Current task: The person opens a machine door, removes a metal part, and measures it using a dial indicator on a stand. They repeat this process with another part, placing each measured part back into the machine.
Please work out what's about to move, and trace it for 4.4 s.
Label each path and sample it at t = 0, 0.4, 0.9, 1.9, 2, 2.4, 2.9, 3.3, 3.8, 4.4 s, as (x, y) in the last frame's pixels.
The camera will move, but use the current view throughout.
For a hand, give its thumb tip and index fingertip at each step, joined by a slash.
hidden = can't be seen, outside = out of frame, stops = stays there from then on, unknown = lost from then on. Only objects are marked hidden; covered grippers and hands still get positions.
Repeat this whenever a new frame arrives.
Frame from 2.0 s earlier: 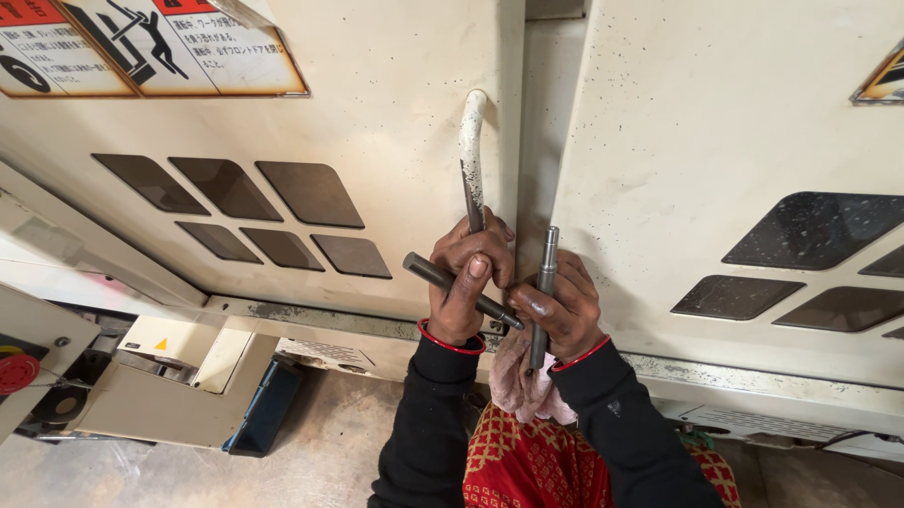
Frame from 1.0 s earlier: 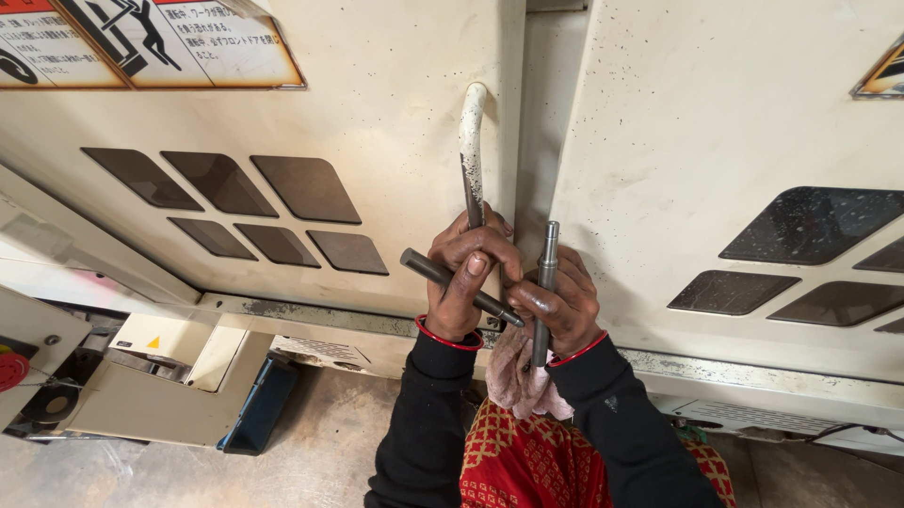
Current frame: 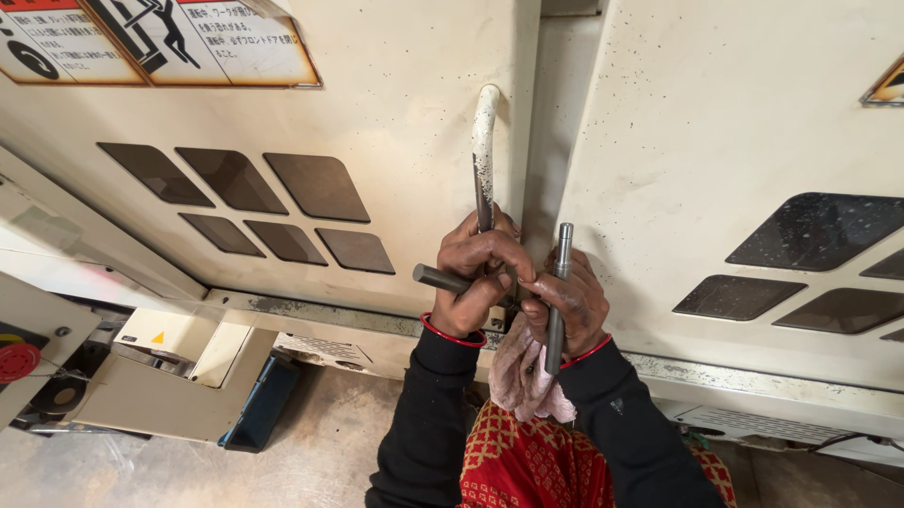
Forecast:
left hand: (500, 290)/(520, 271) (499, 289)/(518, 274) (501, 286)/(517, 273) (501, 286)/(520, 269) (501, 286)/(520, 269) (501, 285)/(520, 268) (501, 284)/(520, 270) (503, 285)/(522, 267) (508, 267)/(524, 268) (503, 274)/(522, 271)

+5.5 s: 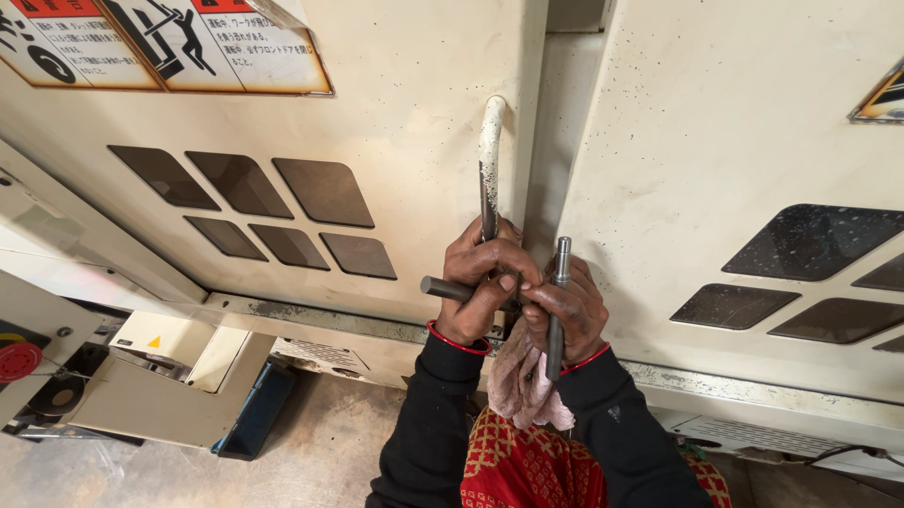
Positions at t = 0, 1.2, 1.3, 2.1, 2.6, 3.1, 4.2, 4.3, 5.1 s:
stepped steel shaft: (470, 295) (483, 293) (487, 295) (476, 315) (474, 308) (490, 299) stops
stepped steel shaft: (558, 308) (665, 261) (650, 258) (622, 272) (629, 296) (634, 297) (644, 260) (639, 261) (638, 272)
left hand: (509, 283)/(526, 275) (505, 295)/(529, 273) (506, 297)/(531, 274) (525, 317)/(540, 305) (521, 313)/(536, 299) (512, 302)/(547, 283) (538, 276)/(552, 274) stops
right hand: (525, 312)/(534, 288) (695, 265)/(654, 222) (678, 263)/(640, 214) (630, 308)/(610, 282) (650, 325)/(627, 306) (647, 298)/(610, 278) (670, 245)/(612, 239) (654, 244)/(609, 242) (637, 252)/(610, 252)

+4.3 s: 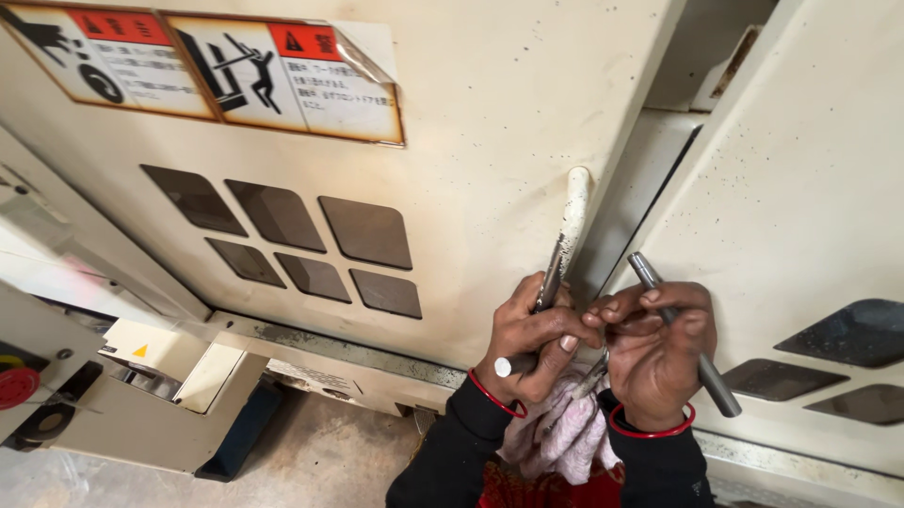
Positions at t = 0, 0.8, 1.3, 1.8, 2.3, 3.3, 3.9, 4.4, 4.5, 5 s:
stepped steel shaft: (684, 333) (680, 342) (683, 342) (677, 343) (671, 348) (657, 353) stops
left hand: (578, 340)/(592, 337) (579, 338)/(592, 338) (579, 340)/(595, 339) (575, 344)/(591, 337) (581, 349)/(600, 341) (571, 352)/(608, 335) (573, 342)/(607, 315) (566, 345)/(597, 326) (563, 347)/(592, 328) (560, 351)/(590, 334)
right hand: (701, 318)/(651, 309) (681, 323)/(649, 317) (689, 324)/(655, 316) (670, 322)/(646, 316) (654, 322)/(635, 311) (636, 324)/(621, 312) (636, 327)/(620, 313) (643, 327)/(627, 315) stops

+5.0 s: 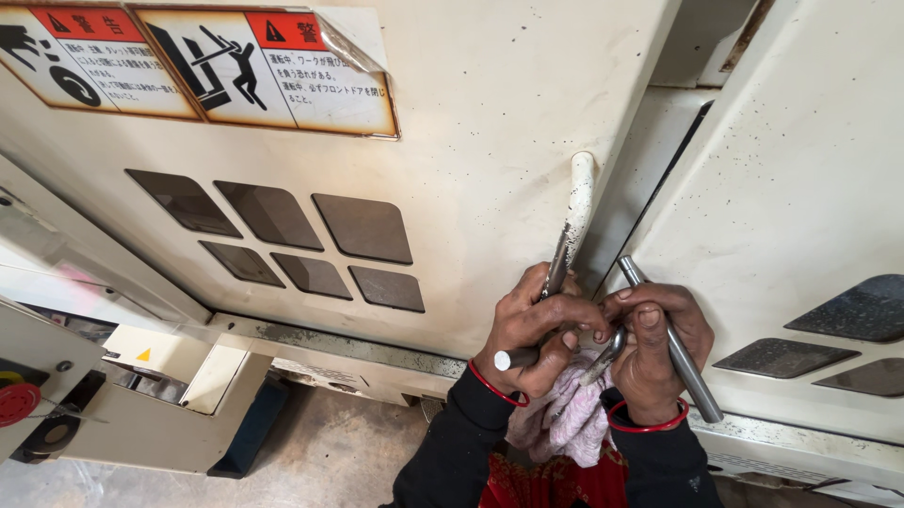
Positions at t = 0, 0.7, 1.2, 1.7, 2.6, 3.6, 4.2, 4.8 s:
cream sliding door with red warning labels: (371, 190) (371, 190) (371, 190) (371, 190) (371, 190) (371, 190) (376, 192) (323, 177)
stepped steel shaft: (523, 357) (520, 356) (521, 355) (522, 357) (529, 359) (527, 358) (519, 359) (475, 345)
stepped steel shaft: (670, 339) (686, 336) (689, 336) (692, 337) (697, 335) (698, 338) (674, 367) (652, 390)
left hand: (565, 339)/(595, 320) (561, 341)/(597, 328) (562, 342)/(596, 328) (564, 343)/(599, 326) (561, 344)/(606, 328) (557, 348)/(603, 332) (548, 352)/(596, 340) (506, 332)/(533, 331)
right hand: (652, 311)/(636, 298) (688, 315)/(657, 308) (689, 315)/(660, 305) (695, 315)/(661, 309) (708, 315)/(672, 306) (706, 318)/(671, 309) (672, 356)/(644, 326) (617, 375)/(612, 347)

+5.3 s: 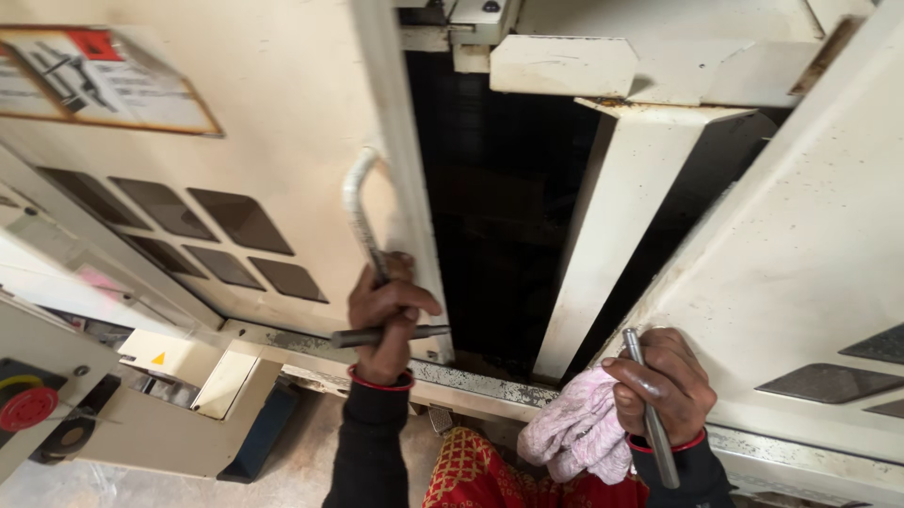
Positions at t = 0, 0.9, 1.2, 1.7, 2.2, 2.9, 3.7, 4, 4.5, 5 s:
cream sliding door with red warning labels: (237, 183) (169, 187) (187, 203) stops
stepped steel shaft: (390, 334) (330, 314) (313, 329) (372, 382) (381, 395) (505, 423) (422, 413) stops
stepped steel shaft: (650, 408) (607, 398) (602, 396) (605, 389) (608, 391) (592, 398) stops
left hand: (410, 310)/(430, 307) (343, 291)/(359, 279) (322, 310)/(317, 292) (367, 346)/(371, 334) (399, 370)/(381, 324) (541, 400)/(539, 385) (438, 387)/(410, 346) (452, 393)/(416, 348) (440, 387)/(416, 342) (430, 376)/(423, 346)
right hand: (616, 387)/(612, 359) (571, 376)/(571, 357) (568, 372)/(568, 353) (574, 363)/(571, 345) (575, 364)/(573, 349) (555, 366)/(558, 356) stops

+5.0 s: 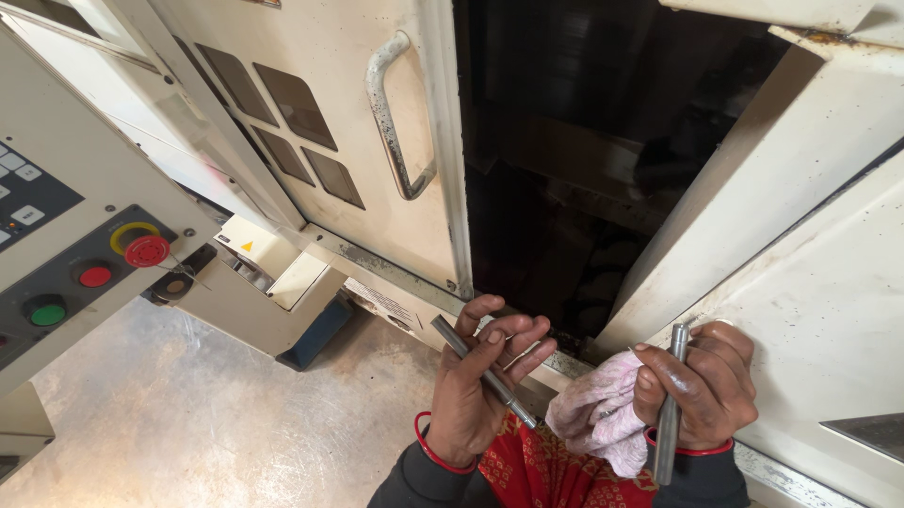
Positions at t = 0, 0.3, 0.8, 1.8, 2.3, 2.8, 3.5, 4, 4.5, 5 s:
cream sliding door with red warning labels: (314, 107) (314, 107) (314, 107) (314, 107) (314, 107) (313, 94) (214, 58) (143, 40) stops
cream sliding door with speckled windows: (831, 317) (831, 317) (831, 317) (831, 317) (831, 317) (870, 309) outside hidden hidden hidden
stepped steel shaft: (484, 371) (486, 372) (485, 374) (485, 374) (480, 368) (395, 184) (252, 122) (278, 186) hidden hidden
stepped steel shaft: (671, 404) (669, 403) (670, 404) (673, 401) (671, 405) (666, 407) (659, 402) (657, 400) (528, 344) (541, 270)
pink cloth rag: (600, 412) (600, 412) (600, 412) (600, 412) (600, 412) (600, 412) outside hidden hidden hidden
machined steel shaft: hidden hidden hidden hidden hidden hidden (456, 66) (456, 66) (462, 82) (433, 242)
left hand: (497, 334)/(496, 303) (491, 327)/(501, 308) (477, 320)/(497, 326) (504, 347)/(492, 342) (488, 321)/(486, 325) (412, 161)/(413, 159) (263, 99)/(278, 106) (289, 164)/(278, 152) (459, 97)/(457, 102) (439, 262)/(454, 247)
right hand: (637, 361)/(640, 349) (636, 359)/(639, 350) (635, 362)/(638, 350) (641, 359)/(643, 348) (635, 361)/(640, 350) (640, 356)/(641, 348) (864, 456)/(887, 443) (556, 360)/(557, 343) (526, 310)/(534, 301) (520, 275)/(547, 246)

